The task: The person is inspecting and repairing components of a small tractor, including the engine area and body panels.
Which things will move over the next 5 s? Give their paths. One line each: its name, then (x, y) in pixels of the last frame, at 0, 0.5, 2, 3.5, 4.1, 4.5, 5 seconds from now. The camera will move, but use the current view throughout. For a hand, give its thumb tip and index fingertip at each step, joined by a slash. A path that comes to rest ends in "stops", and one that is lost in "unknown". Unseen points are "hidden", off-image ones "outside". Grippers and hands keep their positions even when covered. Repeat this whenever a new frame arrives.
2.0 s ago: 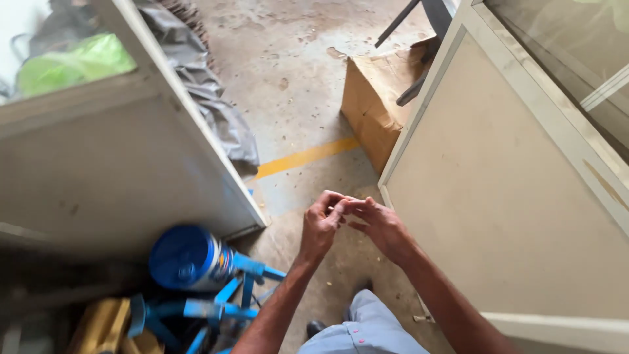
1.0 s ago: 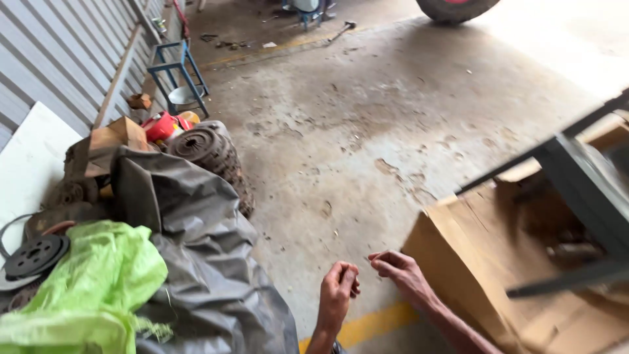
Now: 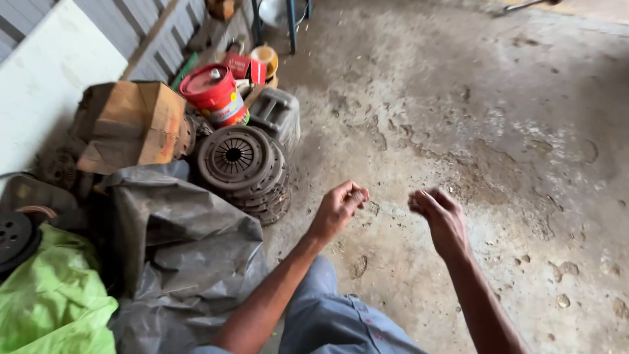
left hand: (362, 193)/(365, 200) (370, 55)/(371, 67) outside outside outside outside outside
right hand: (423, 194)/(415, 196) (428, 46)/(423, 47) outside outside outside outside outside

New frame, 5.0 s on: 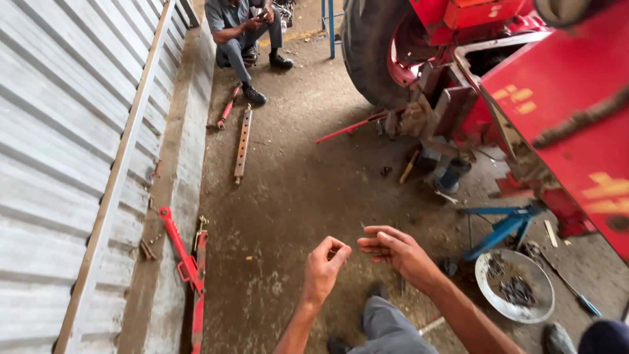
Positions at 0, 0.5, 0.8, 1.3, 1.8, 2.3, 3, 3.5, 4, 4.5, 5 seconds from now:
left hand: (346, 246)/(346, 250) (316, 128)/(313, 127) (284, 91)/(286, 95) (249, 51)/(249, 57) (264, 1)/(265, 1) outside outside outside outside outside outside
right hand: (383, 233)/(367, 229) (336, 124)/(325, 126) (312, 73)/(304, 79) (300, 35)/(296, 40) (306, 11)/(303, 15) outside outside outside outside outside outside

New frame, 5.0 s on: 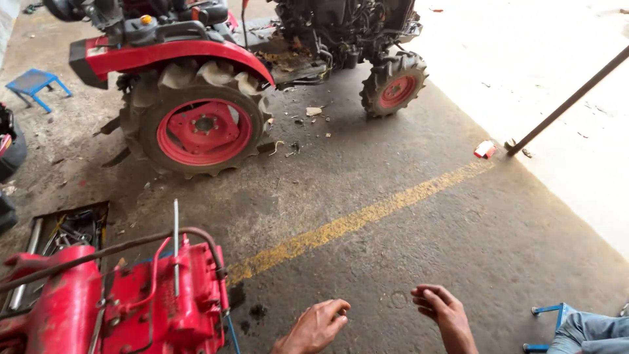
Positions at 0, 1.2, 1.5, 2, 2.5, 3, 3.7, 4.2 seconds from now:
purple ribbed cloth: hidden (261, 64) (261, 64) (261, 64) (261, 64) (280, 24) outside outside
left hand: (343, 318)/(344, 308) (339, 103)/(340, 102) (326, 79)/(325, 78) (307, 46)/(305, 48) (270, 80)/(268, 79) (274, 26)/(274, 26) outside outside
right hand: (427, 292)/(418, 288) (374, 99)/(367, 105) (372, 79)/(366, 84) (319, 30)/(315, 37) (302, 39)/(301, 45) (298, 24)/(296, 28) outside outside

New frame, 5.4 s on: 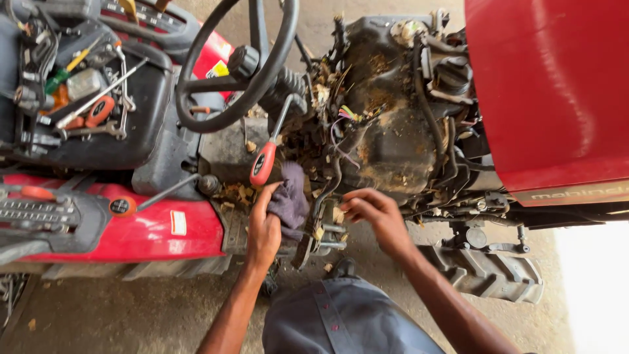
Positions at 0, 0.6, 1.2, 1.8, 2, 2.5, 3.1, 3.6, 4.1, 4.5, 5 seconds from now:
purple ribbed cloth: (289, 200) (351, 224) (388, 207) (320, 247) (292, 257) (221, 288) (226, 279) (244, 277) (244, 311) (244, 300) (209, 268)
left hand: (276, 208)/(284, 186) (345, 246)/(356, 221) (327, 239)/(331, 229) (297, 259)/(299, 240) (257, 258)/(263, 245) (243, 267)/(245, 257) (228, 253)/(245, 250) (279, 265)/(285, 255) (274, 282)/(295, 273) (284, 274)/(286, 265) (214, 235)/(231, 232)
right hand: (352, 202)/(342, 199) (362, 222)/(353, 209) (403, 207)/(393, 196) (332, 252)/(324, 237) (319, 254)/(314, 225) (236, 314)/(230, 299) (239, 299)/(231, 286) (256, 286)/(270, 242) (261, 272)/(281, 234) (252, 282)/(268, 245) (338, 254)/(343, 211)

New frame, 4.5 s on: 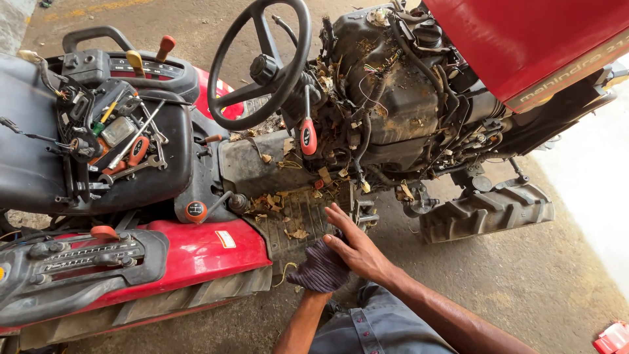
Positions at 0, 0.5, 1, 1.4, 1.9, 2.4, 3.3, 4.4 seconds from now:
purple ribbed cloth: (320, 265) (279, 251) (309, 231) (361, 205) (395, 195) (401, 196) (371, 204) (400, 202)
left hand: (343, 240)/(340, 236) (274, 221)/(287, 216) (301, 204)/(317, 196) (365, 182)/(362, 170) (372, 182)/(373, 170) (392, 190)/(375, 174) (355, 186)/(362, 172) (401, 181)/(406, 185)
right hand: (327, 239)/(328, 208) (400, 172)/(385, 151) (427, 137)/(399, 121) (464, 110)/(424, 102) (435, 153)/(397, 139) (425, 207)/(391, 179) (433, 127)/(391, 129) (420, 157)/(392, 146)

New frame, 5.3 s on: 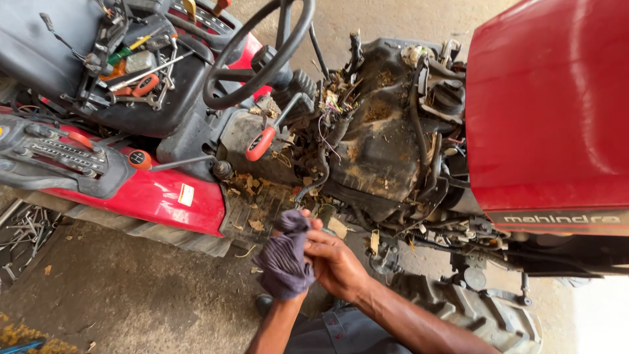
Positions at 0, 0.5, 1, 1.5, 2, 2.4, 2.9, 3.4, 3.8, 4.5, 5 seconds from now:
purple ribbed cloth: (285, 257) (270, 252) (277, 265) (282, 257) (286, 252) (290, 244) (282, 239) (188, 249) (152, 267) outside (61, 313)
left hand: (306, 233)/(308, 216) (280, 228)/(290, 223) (287, 227)/(285, 210) (306, 224)/(284, 201) (298, 215)/(293, 201) (306, 211)/(303, 198) (299, 204)/(301, 194) (219, 221)/(221, 207) (190, 244)/(209, 236) outside/(202, 339) (56, 328)/(81, 324)
right hand: (307, 245)/(299, 239) (297, 259)/(285, 252) (303, 263)/(299, 259) (304, 251)/(302, 251) (306, 241)/(304, 240) (308, 235)/(309, 235) (296, 230)/(292, 226) (203, 247)/(213, 218) (117, 306)/(138, 265) outside/(148, 350) outside

